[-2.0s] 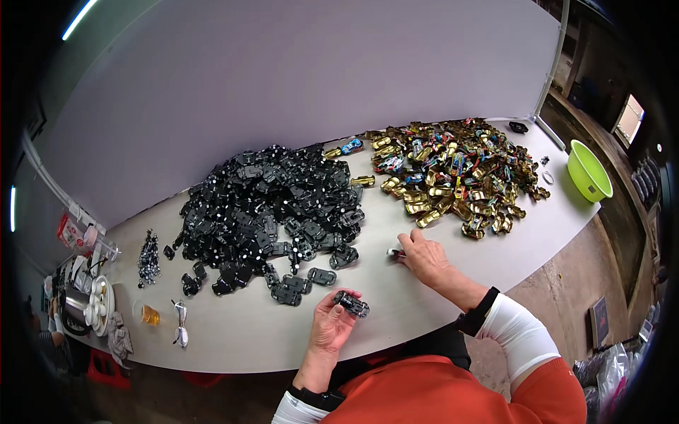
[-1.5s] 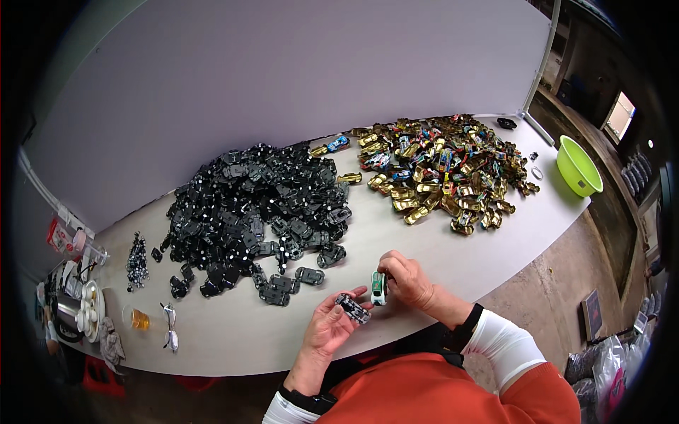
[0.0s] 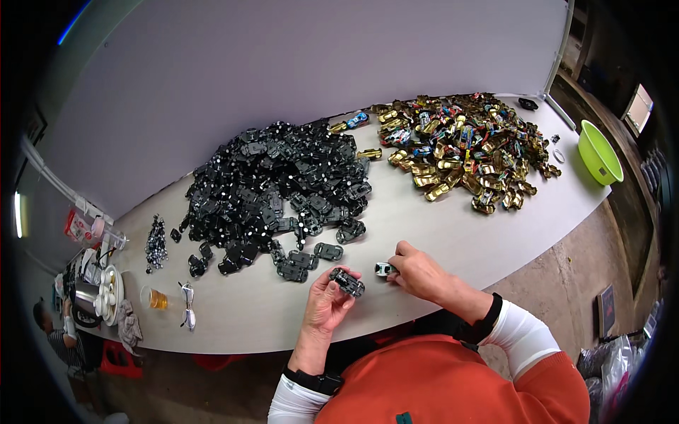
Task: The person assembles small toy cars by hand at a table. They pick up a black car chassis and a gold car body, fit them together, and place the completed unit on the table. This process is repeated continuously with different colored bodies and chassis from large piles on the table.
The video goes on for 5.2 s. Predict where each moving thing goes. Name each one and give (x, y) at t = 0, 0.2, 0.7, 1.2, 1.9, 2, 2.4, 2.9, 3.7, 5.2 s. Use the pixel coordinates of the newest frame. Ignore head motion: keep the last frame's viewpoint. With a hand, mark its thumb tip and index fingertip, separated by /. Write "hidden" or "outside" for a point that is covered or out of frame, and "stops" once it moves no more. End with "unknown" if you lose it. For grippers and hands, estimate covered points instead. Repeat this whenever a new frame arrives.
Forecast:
black car chassis: (347, 282) (345, 285) (347, 286) (343, 283) (356, 295) (354, 289) (337, 277) (342, 283) (351, 287) (349, 279)
green and white car body: (386, 270) (385, 271) (384, 272) (385, 270) (378, 298) (377, 286) (367, 277) (373, 278) (362, 287) (353, 273)
small metal pry tool: hidden hidden hidden (394, 267) (396, 286) (393, 282) (384, 267) (399, 277) (385, 289) (381, 279)
left hand: (334, 282)/(344, 268) (331, 283)/(344, 269) (334, 284)/(346, 269) (328, 284)/(341, 266) (355, 281)/(367, 279) (352, 284)/(363, 275) (334, 290)/(330, 266) (336, 293)/(335, 270) (355, 300)/(353, 276) (344, 275)/(344, 271)
right hand: (391, 279)/(392, 267) (391, 282)/(392, 264) (394, 285)/(390, 264) (383, 278)/(385, 268) (381, 298)/(369, 287) (382, 285)/(369, 280) (375, 276)/(365, 270) (375, 288)/(373, 271) (369, 301)/(368, 283) (363, 294)/(354, 270)

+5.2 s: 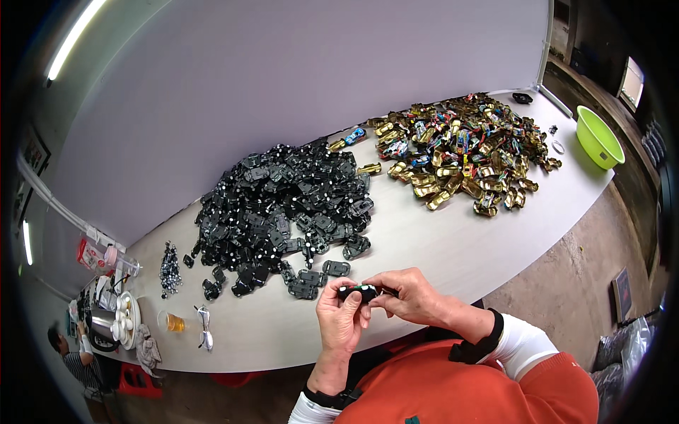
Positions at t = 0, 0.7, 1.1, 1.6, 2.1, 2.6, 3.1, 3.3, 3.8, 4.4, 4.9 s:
black car chassis: (358, 294) (359, 299) (358, 302) (356, 299) (356, 293) (369, 318) (372, 316) (374, 317) (376, 317) (379, 342) (381, 356)
small metal pry tool: (388, 291) (382, 304) (382, 301) (381, 297) (381, 294) (387, 317) (389, 314) (390, 312) (391, 309) (431, 291) hidden
left hand: (352, 291)/(352, 286) (353, 296)/(354, 290) (357, 297)/(353, 293) (357, 293)/(351, 293) (354, 291)/(352, 286) (378, 318)/(378, 313) (378, 318)/(381, 314) (379, 318)/(382, 314) (379, 317)/(382, 313) (392, 366)/(389, 369) (390, 357)/(386, 345)
right hand: (372, 307)/(362, 285) (383, 304)/(372, 303) (384, 303)/(378, 304) (382, 300)/(369, 300) (384, 294)/(372, 293) (389, 317)/(386, 315) (391, 311)/(390, 313) (393, 313)/(388, 315) (393, 310)/(392, 314) (419, 276)/(414, 281) (389, 278)/(387, 265)

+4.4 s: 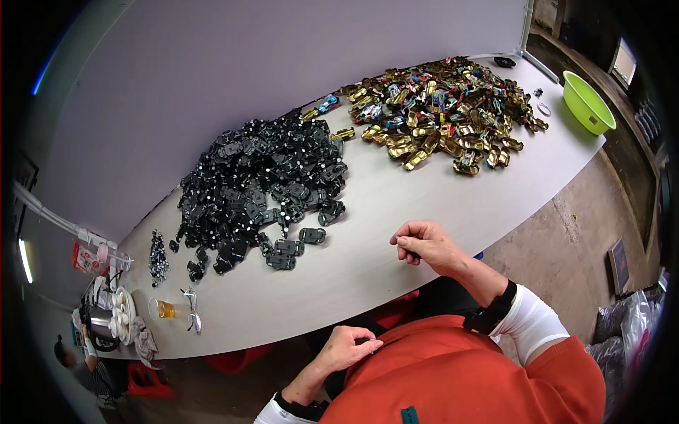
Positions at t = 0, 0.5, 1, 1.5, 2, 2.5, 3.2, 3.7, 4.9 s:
black car chassis: (364, 312) (369, 328) hidden hidden hidden hidden hidden hidden hidden
black car chassis: (312, 235) (312, 235) (324, 245) (324, 262) (329, 263) (326, 262) (324, 265) (298, 273) (317, 250)
yellow and black car body: (415, 160) (415, 160) (415, 160) (415, 160) (398, 180) (396, 196) (392, 201) (394, 199) (358, 232)
left hand: (379, 337)/(376, 341) (378, 328)/(373, 316) (325, 275)/(324, 263) (321, 262)/(327, 251) (326, 264)/(330, 252) (324, 270)/(327, 254) (318, 274)/(322, 254) (299, 282)/(298, 258) (317, 259)/(314, 240)
right hand: (398, 239)/(393, 245) (367, 243)/(363, 230) (330, 239)/(338, 246) (404, 193)/(400, 187) (407, 180)/(407, 176) (401, 193)/(400, 181) (414, 192)/(412, 179) (402, 208)/(396, 193) (364, 244)/(359, 228)

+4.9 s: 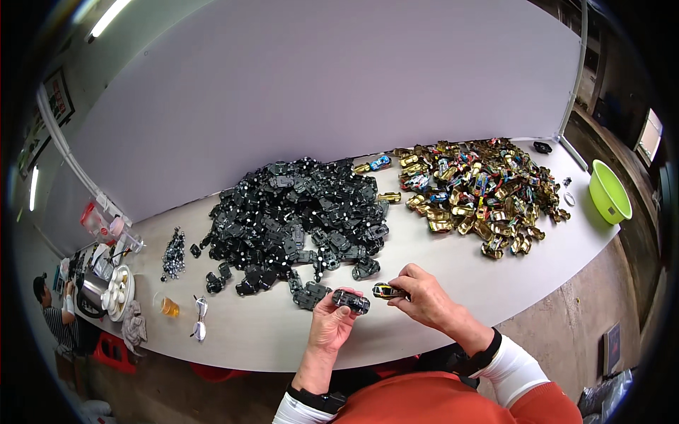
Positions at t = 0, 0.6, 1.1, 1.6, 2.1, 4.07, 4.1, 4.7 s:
black car chassis: (351, 301) (356, 316) (350, 308) (364, 308) (363, 317) (345, 326) (345, 325) (341, 319)
yellow and black car body: (388, 291) (378, 302) (380, 303) (372, 309) (367, 317) (351, 323) (351, 322) (343, 313)
small metal pry tool: hidden hidden (402, 302) (391, 312) (390, 323) hidden hidden hidden
left hand: (348, 308)/(348, 291) (350, 323)/(355, 305) (348, 315)/(348, 296) (369, 323)/(366, 300) (368, 329)/(365, 309) (351, 333)/(351, 313) (352, 331)/(350, 313) (330, 315)/(329, 309)
right hand: (392, 303)/(392, 289) (383, 310)/(380, 297) (381, 314)/(380, 304) (375, 320)/(379, 311) (373, 329)/(361, 300) (362, 334)/(349, 320) (362, 333)/(348, 319) (359, 326)/(348, 318)

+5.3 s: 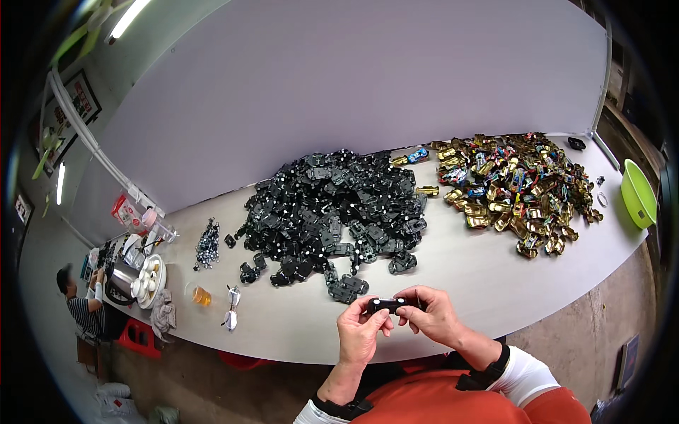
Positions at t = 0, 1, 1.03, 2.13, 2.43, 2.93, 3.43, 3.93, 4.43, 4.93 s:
black car chassis: (388, 306) (384, 321) (384, 320) (373, 321) (373, 319) (377, 317) (379, 307) (377, 332) (382, 330) (387, 332)
yellow and black car body: (388, 301) (383, 316) (383, 315) hidden hidden hidden hidden hidden hidden hidden
left hand: (386, 309)/(381, 297) (389, 323)/(374, 296) (391, 323)/(379, 298) (375, 319)/(376, 315) (380, 317)/(379, 312) (380, 313)/(380, 312) (385, 308)/(383, 305) (381, 332)/(386, 324) (386, 329)/(390, 324) (389, 330)/(395, 327)
right hand: (402, 310)/(397, 299) (402, 314)/(399, 305) (403, 314)/(399, 306) (399, 327)/(394, 326) (398, 320)/(399, 321) (401, 319)/(398, 322) (393, 327)/(388, 330) (405, 329)/(397, 330) (398, 326)/(399, 327) (404, 326)/(398, 330)

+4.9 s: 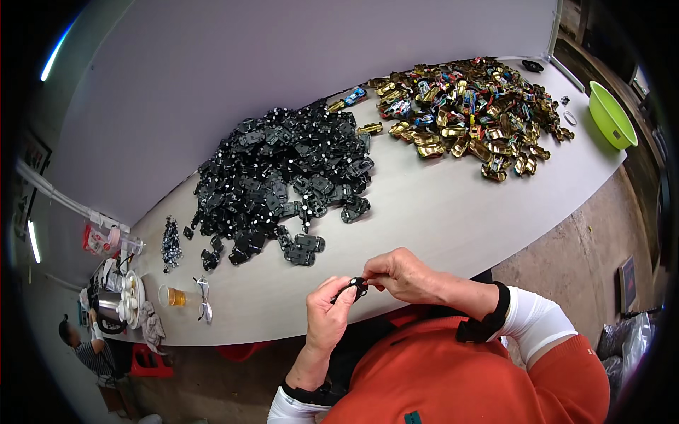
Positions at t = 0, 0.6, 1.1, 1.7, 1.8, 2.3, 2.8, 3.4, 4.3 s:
black car chassis: (351, 289) (369, 309) (373, 324) hidden hidden hidden hidden hidden hidden
black car chassis: (300, 257) (300, 257) (300, 257) (300, 257) (300, 257) (300, 257) (300, 257) (300, 257) (354, 284)
green and gold car body: (493, 173) (493, 173) (493, 173) (493, 173) (493, 173) (457, 182) (426, 214) (422, 212) (365, 293)
gold car body: hidden hidden hidden hidden hidden (460, 160) (420, 179) stops
small metal pry tool: hidden (380, 287) (391, 315) hidden hidden hidden hidden hidden hidden
left hand: (353, 287)/(359, 283) (364, 304)/(374, 300) (376, 322)/(380, 316) (391, 311)/(384, 299) (392, 327)/(390, 316) (379, 326)/(384, 317) (376, 322)/(379, 311) (297, 275)/(289, 261) (341, 287)/(345, 278)
right hand: (369, 279)/(364, 285) (384, 288)/(378, 294) (395, 318)/(387, 316) (491, 203)/(490, 199) (498, 189)/(498, 182) (464, 184)/(465, 184) (434, 204)/(430, 202) (430, 215)/(424, 200) (377, 300)/(369, 284)

